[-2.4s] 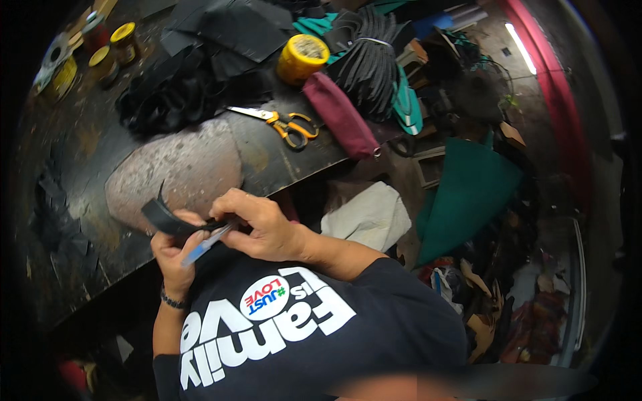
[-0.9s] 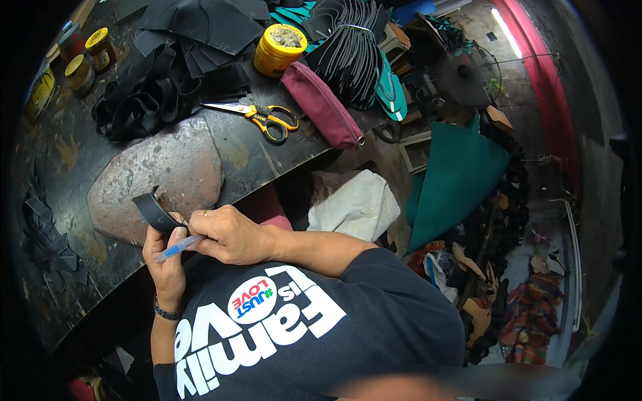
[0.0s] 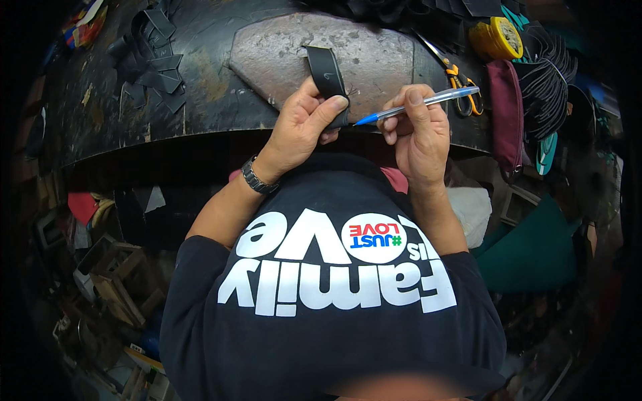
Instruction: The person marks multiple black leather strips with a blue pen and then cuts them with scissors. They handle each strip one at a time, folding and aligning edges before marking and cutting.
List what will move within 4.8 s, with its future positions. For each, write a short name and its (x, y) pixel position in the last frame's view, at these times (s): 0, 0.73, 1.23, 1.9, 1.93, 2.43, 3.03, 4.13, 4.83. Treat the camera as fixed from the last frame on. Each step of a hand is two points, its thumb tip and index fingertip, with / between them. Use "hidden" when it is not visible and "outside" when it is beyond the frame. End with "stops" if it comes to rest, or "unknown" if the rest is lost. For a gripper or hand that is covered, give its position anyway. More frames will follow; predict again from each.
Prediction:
blue ballpoint pen: (416, 105) (399, 100) (444, 89) (421, 81) (417, 82) (373, 76) (350, 56) (359, 70) (355, 98)
black leather strip: (328, 80) (351, 91) (330, 51) outside outside hidden hidden hidden hidden
black leather strip: hidden hidden hidden hidden hidden hidden (276, 49) (309, 78) (310, 85)
left hand: (341, 100)/(345, 90) (358, 124)/(371, 106) (340, 71)/(347, 66) (366, 8)/(358, 3) outside (169, 11)/(155, 19) (305, 101)/(311, 80) (309, 92)/(323, 84) (313, 101)/(321, 90)
right hand: (417, 92)/(403, 100) (394, 92)/(385, 109) (457, 77)/(436, 89) (432, 61)/(413, 78) (428, 62)/(408, 81) (357, 84)/(348, 95) (338, 75)/(321, 61) (332, 104)/(330, 90) (337, 119)/(338, 109)

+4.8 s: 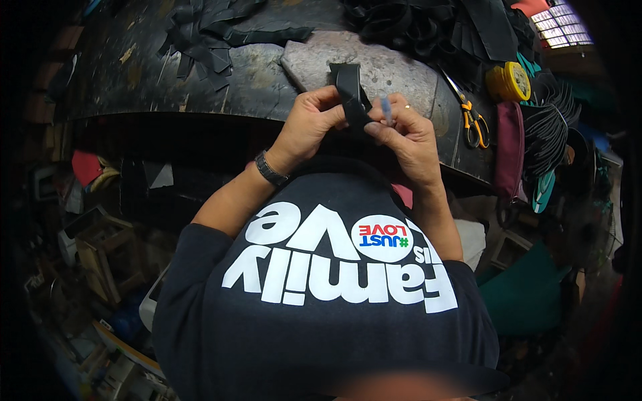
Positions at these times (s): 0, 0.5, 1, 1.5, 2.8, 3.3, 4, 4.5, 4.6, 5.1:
blue ballpoint pen: (387, 113) (398, 115) (391, 134) (374, 163) (403, 109) (410, 108) (448, 113) (432, 101) (407, 95) (395, 70)
black leather strip: (352, 95) (345, 102) (341, 109) (335, 106) (336, 90) (341, 89) (361, 29) hidden hidden hidden
black leather strip: (269, 37) (269, 37) (269, 37) (269, 37) (269, 37) (269, 37) (269, 37) (269, 37) (266, 36) (308, 53)
left hand: (351, 109)/(359, 102) (353, 121)/(360, 112) (354, 128)/(364, 115) (358, 139)/(363, 124) (349, 109)/(351, 106) (352, 109)/(354, 104) (375, 47)/(376, 42) (263, 32)/(260, 18) (247, 39)/(244, 27) (310, 48)/(317, 45)
right hand: (370, 129)/(372, 120) (376, 131)/(385, 120) (380, 135)/(386, 126) (371, 141)/(382, 133) (382, 117)/(377, 115) (409, 95)/(391, 106) (465, 102)/(439, 122) (412, 104)/(399, 117) (393, 100)/(380, 113) (365, 85)/(359, 81)

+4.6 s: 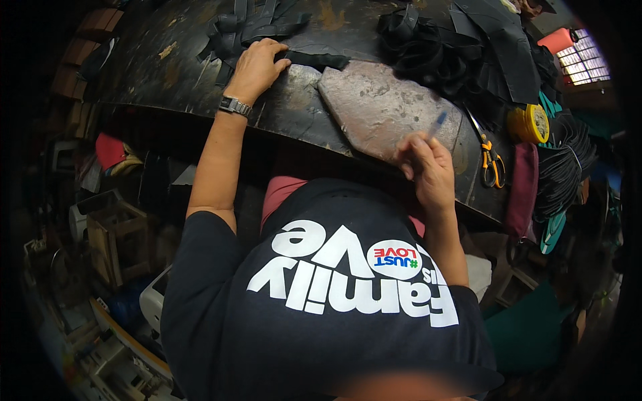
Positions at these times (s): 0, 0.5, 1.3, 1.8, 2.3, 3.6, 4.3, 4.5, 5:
blue ballpoint pen: (431, 133) (423, 109) (399, 154) (410, 152) (426, 161) (393, 209) (386, 220) (386, 218) (387, 215)
black leather strip: (306, 59) (347, 87) (371, 132) (370, 150) (382, 146) (366, 153) stops
left hand: (286, 57)/(285, 45) (347, 79)/(354, 76) (382, 146)/(384, 146) (383, 151)/(393, 147) (383, 159)/(392, 151) (376, 181)/(387, 163) stops
right hand: (419, 137)/(405, 148) (394, 121)/(389, 116) (389, 163)/(391, 155) (397, 163)/(403, 154) (401, 173)/(407, 166) (385, 189)/(395, 180) stops

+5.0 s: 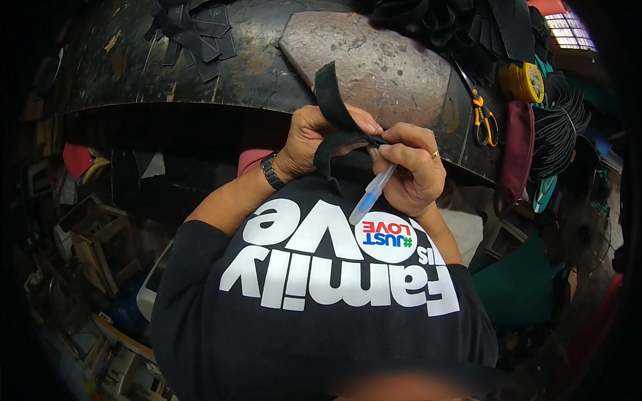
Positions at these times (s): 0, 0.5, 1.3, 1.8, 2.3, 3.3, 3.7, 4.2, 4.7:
blue ballpoint pen: (376, 188) (373, 161) (459, 113) (424, 108) (399, 126) (426, 97) (434, 110) (400, 103) (411, 79)
black leather strip: (342, 120) (339, 110) (334, 101) (344, 115) (347, 117) outside hidden hidden hidden
black leather strip: hidden hidden hidden hidden hidden hidden hidden (243, 4) outside
left hand: (361, 150)/(368, 130) (360, 130)/(365, 114) (352, 101)/(358, 93) (362, 117)/(368, 101) (361, 122)/(368, 104) outside outside (228, 6)/outside outside
right hand: (370, 154)/(382, 149) (368, 145)/(382, 131) (468, 102)/(436, 108) (419, 97)/(399, 103) (423, 88)/(403, 108) (437, 80)/(419, 105) (434, 99)/(417, 121) (392, 97)/(378, 118) (391, 87)/(377, 73)

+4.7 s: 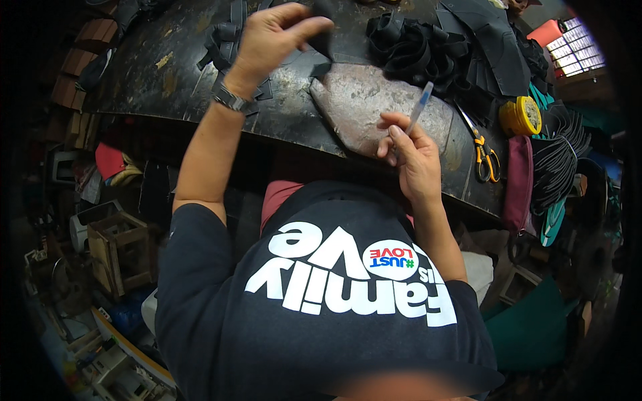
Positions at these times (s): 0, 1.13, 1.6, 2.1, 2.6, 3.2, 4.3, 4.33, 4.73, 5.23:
blue ballpoint pen: (412, 120) (408, 157) (399, 177) (414, 189) (404, 219) (401, 217) (387, 231) (389, 231) (392, 233) (395, 225)
black leather strip: (322, 36) (373, 134) (368, 148) (359, 159) (357, 167) (355, 173) (345, 174) (345, 174) (344, 180) (344, 172)
left hand: (321, 30)/(321, 24) (376, 147)/(383, 138) (387, 166)/(394, 149) (381, 169)/(392, 160) (375, 172)/(393, 168) (381, 184)/(392, 172) (378, 184)/(386, 176) (378, 184)/(386, 176) (373, 184)/(383, 175) (375, 181)/(382, 172)
right hand: (396, 127)/(386, 117) (392, 165)/(399, 156) (393, 178)/(399, 165) (397, 181)/(405, 170) (393, 188)/(402, 182) (391, 188)/(402, 181) (386, 192)/(392, 184) stops

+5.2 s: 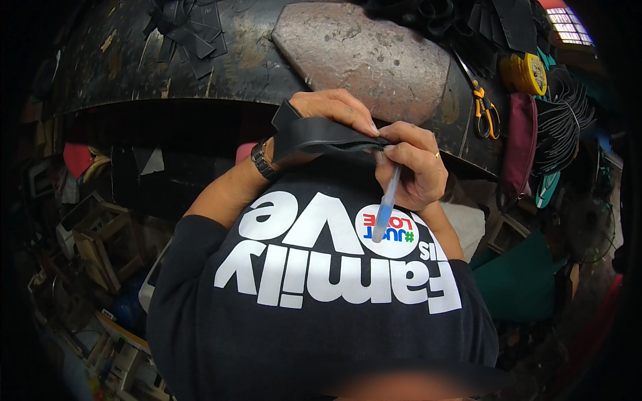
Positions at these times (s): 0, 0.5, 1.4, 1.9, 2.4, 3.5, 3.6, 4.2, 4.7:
blue ballpoint pen: (388, 198) (379, 193) (362, 146) (466, 112) (437, 110) (442, 118) (443, 119) (450, 102) (444, 93)
black leather strip: (321, 134) (319, 126) (327, 99) (345, 72) (359, 89) (365, 96) (366, 96) outside hidden
left hand: (362, 144)/(370, 132) (365, 146)/(369, 129) (359, 131)/(365, 117) (361, 109)/(368, 95) (367, 115)/(374, 100) (369, 121)/(379, 105) (369, 121)/(379, 105) (439, 11)/(429, 4) outside
right hand: (375, 152)/(388, 149) (374, 148)/(387, 144) (373, 141)/(377, 128) (488, 108)/(447, 105) (442, 99)/(416, 104) (455, 107)/(425, 111) (451, 108)/(422, 111) (469, 88)/(443, 104) (429, 98)/(414, 102)

